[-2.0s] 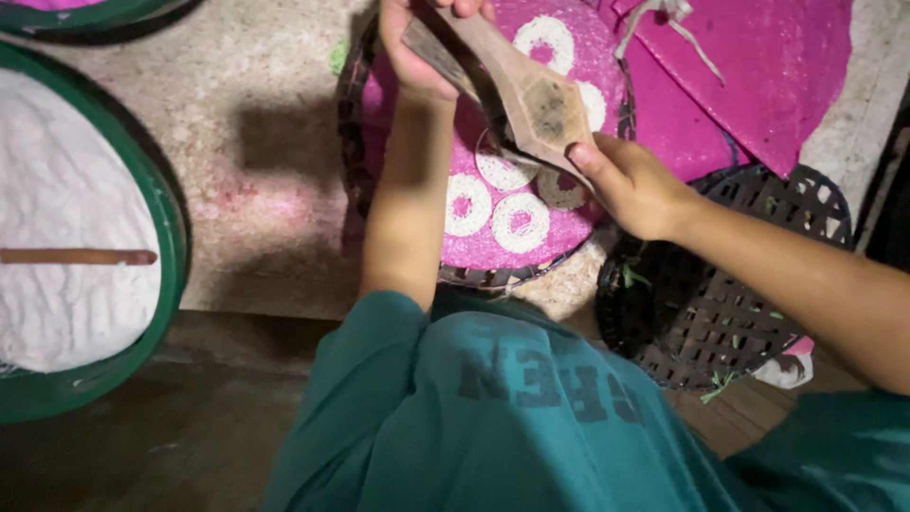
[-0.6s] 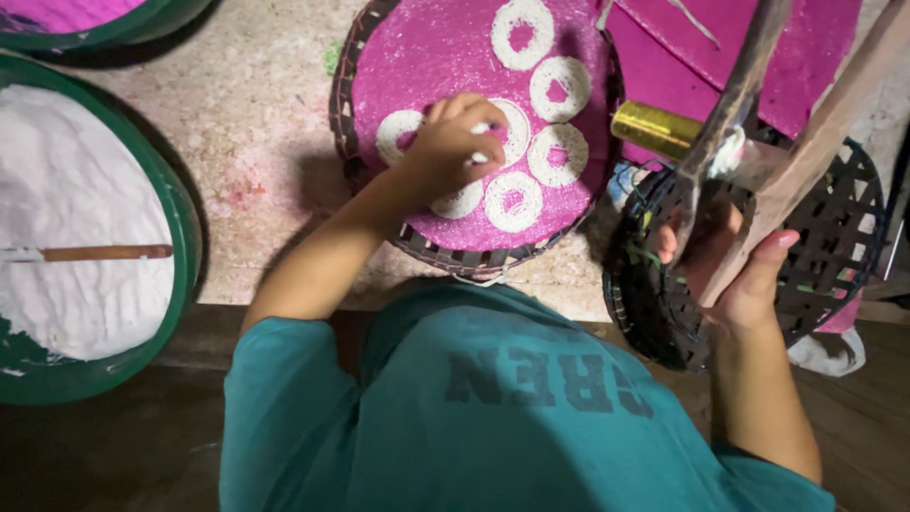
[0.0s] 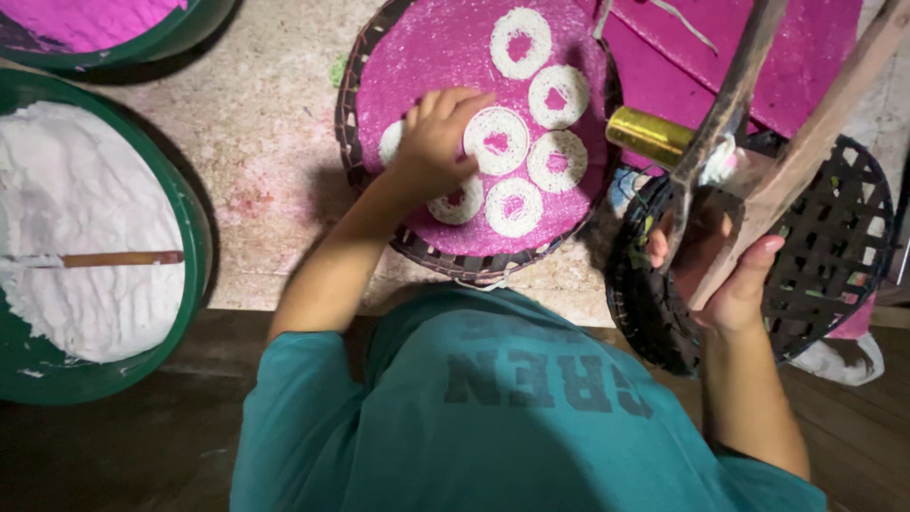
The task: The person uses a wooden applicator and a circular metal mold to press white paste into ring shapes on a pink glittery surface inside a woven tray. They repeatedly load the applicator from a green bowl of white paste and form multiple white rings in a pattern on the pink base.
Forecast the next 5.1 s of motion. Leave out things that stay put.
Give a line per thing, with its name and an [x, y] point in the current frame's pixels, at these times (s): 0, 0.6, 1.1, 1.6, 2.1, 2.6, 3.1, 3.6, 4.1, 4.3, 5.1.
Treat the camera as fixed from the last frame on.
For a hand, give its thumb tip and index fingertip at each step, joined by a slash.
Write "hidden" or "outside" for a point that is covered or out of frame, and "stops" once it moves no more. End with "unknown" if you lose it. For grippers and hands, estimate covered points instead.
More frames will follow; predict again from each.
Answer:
wooden press with brass nozzle: [732, 165] [752, 168] [725, 156] [707, 151] [572, 131] [457, 87] [470, 77] [447, 97] [630, 73] [656, 93] [690, 134]
thin circular ring mold: [496, 141] [434, 73] [432, 140] [461, 132] [460, 127] [460, 127] [460, 127] [460, 127] [460, 123] [462, 127] [440, 174]
woven tray with pink mat: [479, 131] [479, 131] [500, 127] [514, 119] stops
left hand: [466, 154]/[486, 101] [432, 101]/[392, 11] [392, 196]/[363, 161] [466, 171]/[425, 94] [429, 70]/[448, 15] [303, 5]/[336, 2] [340, 11]/[359, 12] [326, 12]/[345, 18] [454, 143]/[428, 55] [463, 172]/[442, 84] [443, 214]/[411, 138]
right hand: [791, 246]/[676, 212] [805, 249]/[695, 216] [777, 236]/[671, 204] [761, 230]/[650, 199] [626, 174]/[573, 200] [513, 100]/[534, 149] [512, 94]/[547, 109] [496, 110]/[520, 144] [678, 121]/[646, 145] [699, 159]/[649, 161] [716, 205]/[654, 191]

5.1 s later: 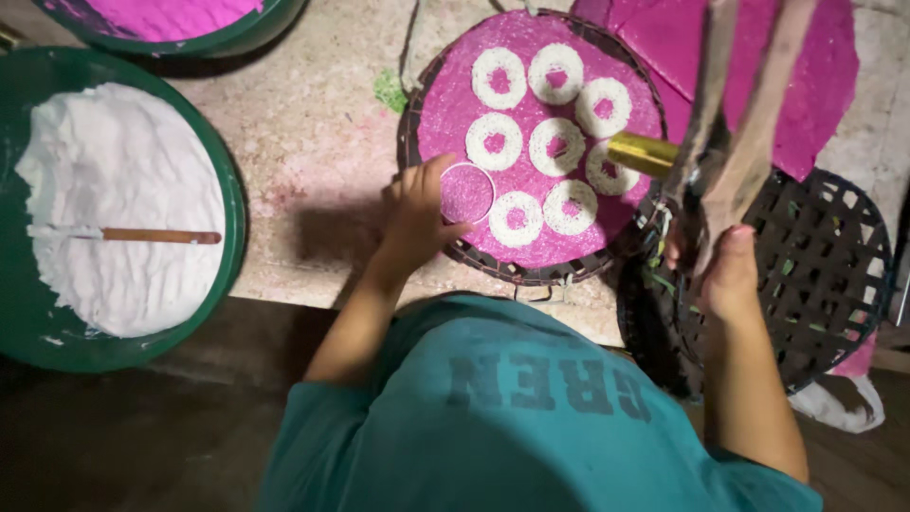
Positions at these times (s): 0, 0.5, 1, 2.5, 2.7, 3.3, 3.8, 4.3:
wooden press with brass nozzle: [718, 168] [459, 407] outside outside outside outside outside outside
wooden-handled spatula: [128, 235] [128, 235] [128, 235] hidden outside [17, 281] outside [3, 256]
left hand: [474, 228]/[452, 154] [473, 381]/[480, 360] outside outside outside outside outside outside
right hand: [743, 233]/[679, 220] [530, 413]/[535, 347] outside/[271, 488] outside outside outside outside [14, 322]/outside

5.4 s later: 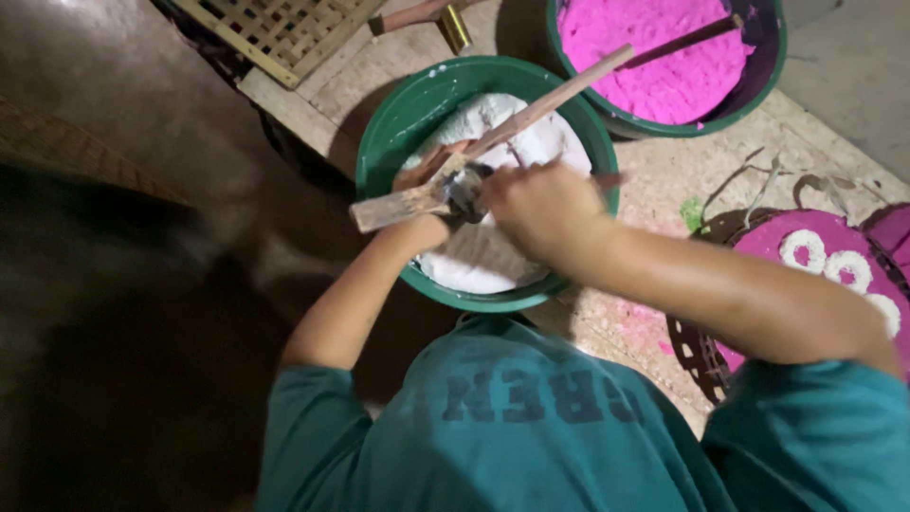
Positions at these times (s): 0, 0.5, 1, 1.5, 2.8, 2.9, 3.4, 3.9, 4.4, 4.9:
wooden press with brass nozzle: [462, 182] [426, 151] [402, 105] [713, 312] [905, 363] [895, 356] [836, 324] [847, 314] [823, 331] outside
wooden-handled spatula: [547, 182] [494, 178] [493, 192] stops
left hand: [474, 196]/[465, 147] [445, 162]/[423, 116] [426, 148]/[429, 144] [691, 345]/[700, 302] [840, 254]/[884, 242] [825, 246]/[861, 233] [764, 216]/[790, 216] [786, 203]/[807, 213] [779, 224]/[801, 233] [773, 361]/[809, 291]
right hand: [515, 206]/[514, 193] [519, 198]/[506, 165] [524, 207]/[511, 171] [891, 374]/outside outside/[880, 443] outside/[875, 439] [894, 374]/[845, 413] [895, 365]/[862, 370] [872, 379]/[836, 406] outside

